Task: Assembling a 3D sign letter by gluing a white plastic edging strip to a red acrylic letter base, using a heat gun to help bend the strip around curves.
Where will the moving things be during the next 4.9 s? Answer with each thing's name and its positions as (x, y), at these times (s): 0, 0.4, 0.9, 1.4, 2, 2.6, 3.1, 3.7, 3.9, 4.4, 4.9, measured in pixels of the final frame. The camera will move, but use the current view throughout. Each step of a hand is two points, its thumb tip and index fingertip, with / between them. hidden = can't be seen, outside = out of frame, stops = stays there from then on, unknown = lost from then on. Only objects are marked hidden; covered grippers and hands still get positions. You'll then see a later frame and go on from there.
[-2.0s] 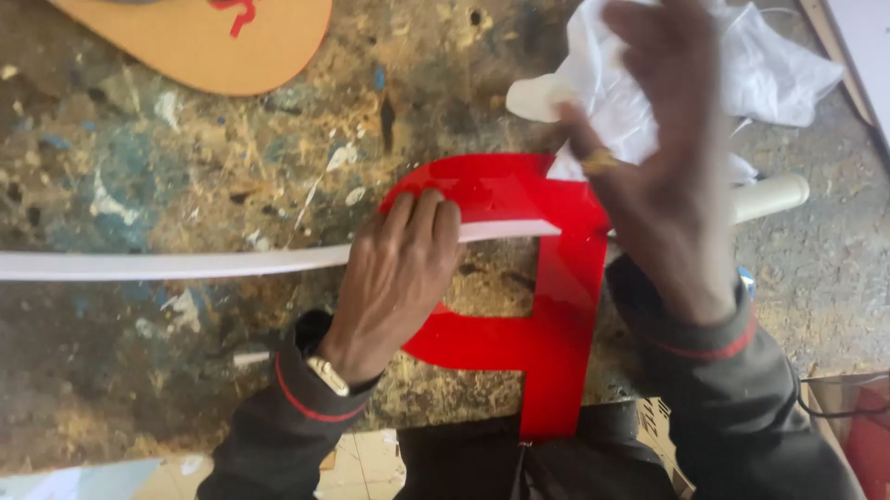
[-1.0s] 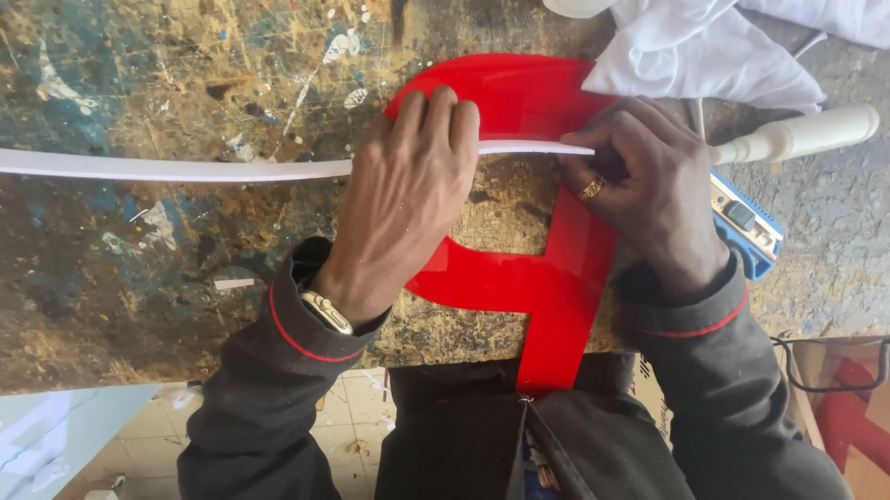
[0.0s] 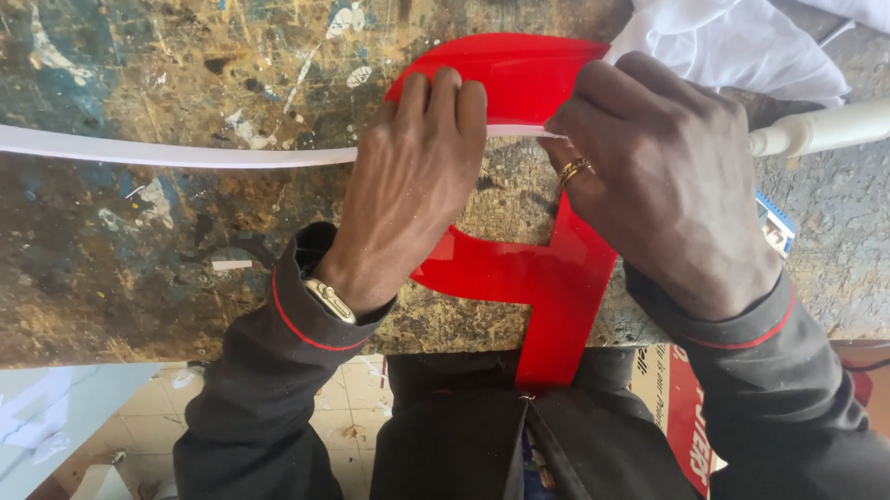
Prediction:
white plastic edging strip: (285, 158) (289, 159) (292, 161) (281, 186) (282, 221) (290, 240) (292, 223) (291, 225) (291, 232) (294, 237) (296, 244)
left hand: (453, 103)/(454, 109) (458, 109)/(457, 107) (427, 128)/(448, 131) (434, 138)/(412, 125) (437, 138)/(420, 142) (440, 141)/(431, 141) (414, 138)/(429, 137) (409, 138)/(425, 130) (412, 136)/(425, 134) (415, 124)/(427, 144) (461, 135)/(437, 157)
right hand: (577, 116)/(597, 149) (597, 131)/(601, 149) (600, 138)/(597, 145) (604, 137)/(599, 146) (607, 136)/(597, 136) (600, 134)/(591, 133) (568, 122)/(589, 136) (550, 123)/(578, 135) (549, 126)/(581, 134) (561, 120)/(592, 136) (590, 123)/(589, 137)

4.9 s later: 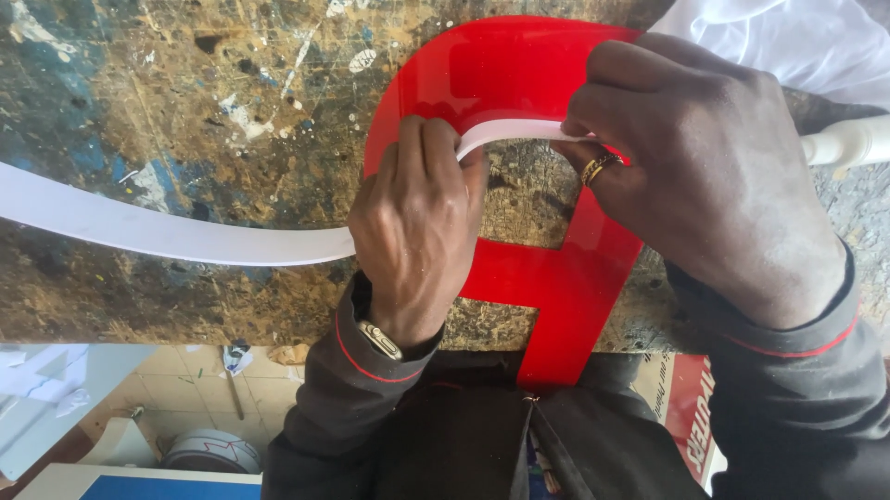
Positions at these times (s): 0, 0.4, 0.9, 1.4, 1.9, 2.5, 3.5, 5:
red acrylic letter P: (551, 278) (551, 278) (551, 278) (551, 278) (545, 277) (548, 278) (463, 290) (462, 291)
white plastic edging strip: (295, 247) (296, 248) (297, 249) (294, 248) (290, 252) (268, 269) (271, 98) (305, 105)
white cloth: (786, 39) (786, 39) (786, 39) (786, 39) (786, 39) outside outside outside
blue utility knife: (822, 241) (822, 241) (822, 241) (822, 241) (822, 241) outside outside outside
left hand: (474, 132)/(447, 158) (472, 129)/(457, 145) (475, 128)/(451, 143) (469, 124)/(450, 147) (463, 123)/(440, 147) (466, 130)/(439, 143) (537, 103)/(511, 129) (543, 103)/(509, 154)
right hand: (618, 128)/(616, 145) (555, 131)/(579, 123) (631, 114)/(640, 99) (642, 151)/(657, 115) (675, 281)/(672, 267) outside (604, 299)/(648, 250) (567, 212)/(601, 191)

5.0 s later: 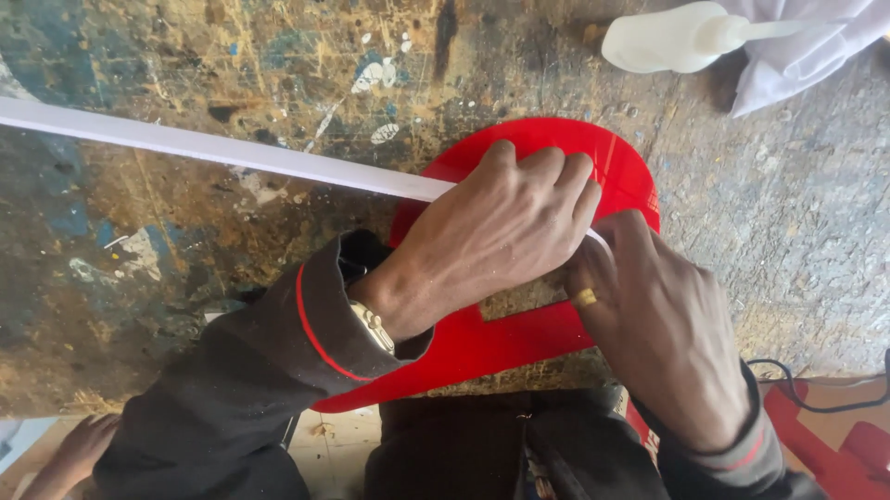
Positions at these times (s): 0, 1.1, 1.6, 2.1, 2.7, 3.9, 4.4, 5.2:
white plastic edging strip: (320, 168) (348, 177) (380, 178) (379, 171) (380, 172) (378, 173) (339, 170) (277, 168)
small glue bottle with nozzle: (674, 39) (729, 140) (734, 217) (723, 218) (728, 215) (718, 207) (754, 118) (743, 117)
left hand: (557, 174)/(527, 220) (557, 197)/(555, 181) (536, 214)/(531, 206) (548, 201)/(537, 210) (547, 204)/(536, 210) (544, 202)/(533, 207) (548, 192)/(535, 198) (545, 199)/(532, 195)
right hand: (573, 268)/(602, 248) (710, 174)/(723, 102) (709, 224)/(695, 193) (697, 227)/(688, 195) (707, 223)/(692, 190) (701, 216)/(685, 184) (703, 121)/(807, 82) (597, 314)/(593, 287)

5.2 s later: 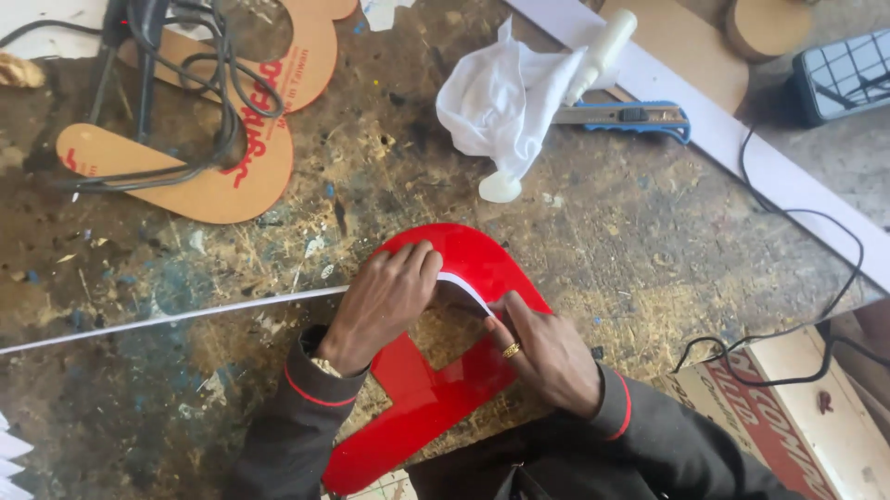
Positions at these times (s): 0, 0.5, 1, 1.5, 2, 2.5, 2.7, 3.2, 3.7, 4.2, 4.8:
white plastic edging strip: (264, 300) (240, 290) (235, 289) (251, 289) (248, 291) (246, 292) (253, 289) (255, 305) (275, 333) (301, 408) (303, 400)
left hand: (429, 271)/(425, 273) (444, 259)/(442, 260) (450, 258)/(450, 256) (455, 258)/(455, 256) (457, 260)/(455, 259) (453, 261)/(452, 257) (430, 264)/(431, 255) (415, 289)/(389, 272) (429, 291)/(405, 281) (413, 292)/(410, 287) (396, 281)/(401, 290)
right hand: (492, 330)/(493, 316) (493, 327)/(505, 325) (483, 305)/(513, 309) (473, 281)/(502, 319) (478, 287)/(509, 309) (474, 286)/(478, 279) (471, 284)/(483, 282) (467, 282)/(486, 282) (469, 284)/(486, 284) (472, 285)/(490, 287) (482, 284)/(499, 288)

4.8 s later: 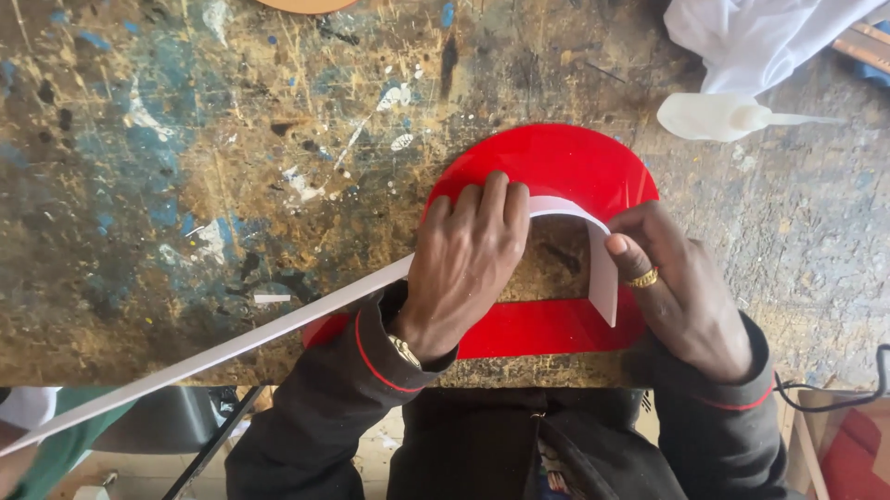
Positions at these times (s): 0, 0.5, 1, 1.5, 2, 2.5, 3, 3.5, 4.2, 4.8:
white plastic edging strip: (334, 301) (342, 291) (343, 291) (351, 288) (359, 290) (361, 295) (357, 298) (350, 301) (372, 293) (400, 263)
small glue bottle with nozzle: (711, 117) (711, 117) (711, 117) (711, 117) (711, 117) (711, 117) (711, 117) (711, 117) (721, 158) (705, 198)
left hand: (497, 193)/(500, 208) (501, 191)/(501, 195) (514, 192)/(505, 198) (501, 190)/(507, 195) (504, 193)/(504, 189) (512, 199)/(503, 194) (511, 205)/(503, 194) (507, 195)/(499, 202) (520, 216)/(503, 205) (512, 215)/(500, 205)
right hand: (612, 242)/(613, 246) (612, 241)/(586, 210) (611, 238)/(587, 206) (612, 238)/(587, 206) (613, 236)/(585, 202) (609, 239)/(584, 203) (607, 240)/(581, 205) (688, 211)/(651, 211) (708, 157)/(722, 131) (678, 199)/(670, 184)

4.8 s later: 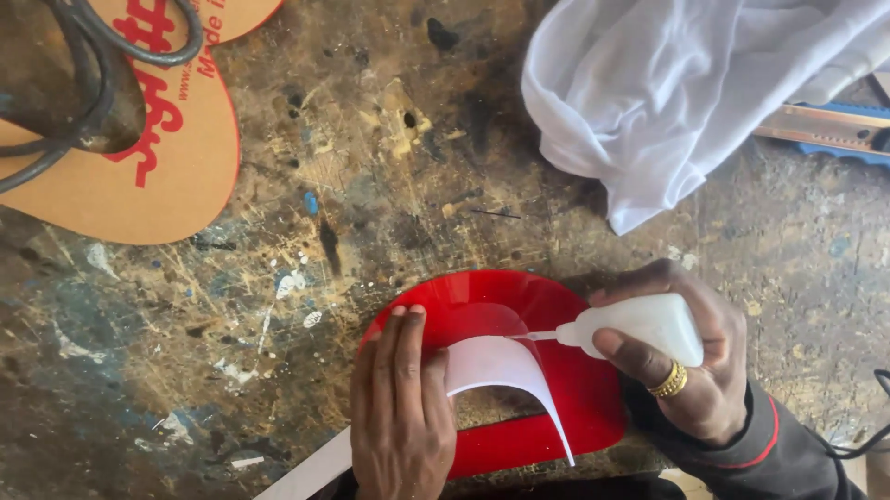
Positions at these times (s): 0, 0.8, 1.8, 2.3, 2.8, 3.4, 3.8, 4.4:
red acrylic letter P: (470, 447) (486, 445) (467, 452) (467, 452) (447, 450) (452, 431) (457, 435) (464, 438)
white plastic edging strip: (331, 457) (324, 456) (310, 471) outside (296, 478) (287, 392) (299, 373) (301, 381)
small glue bottle with nozzle: (640, 326) (616, 309) (661, 304) (729, 301) stops
left hand: (449, 354)/(433, 345) (454, 355)/(439, 345) (439, 358)/(426, 358) (451, 356)/(425, 356) (455, 341)/(433, 346) (503, 322)/(487, 323) (519, 329)/(499, 325) (528, 344)/(498, 329)
right hand: (606, 342)/(601, 309) (574, 325)/(579, 301) (635, 316)/(629, 287) (689, 345)/(794, 321) (543, 459)/(589, 421) outside/(586, 481) (589, 487)/(613, 441) (599, 413)/(581, 410)

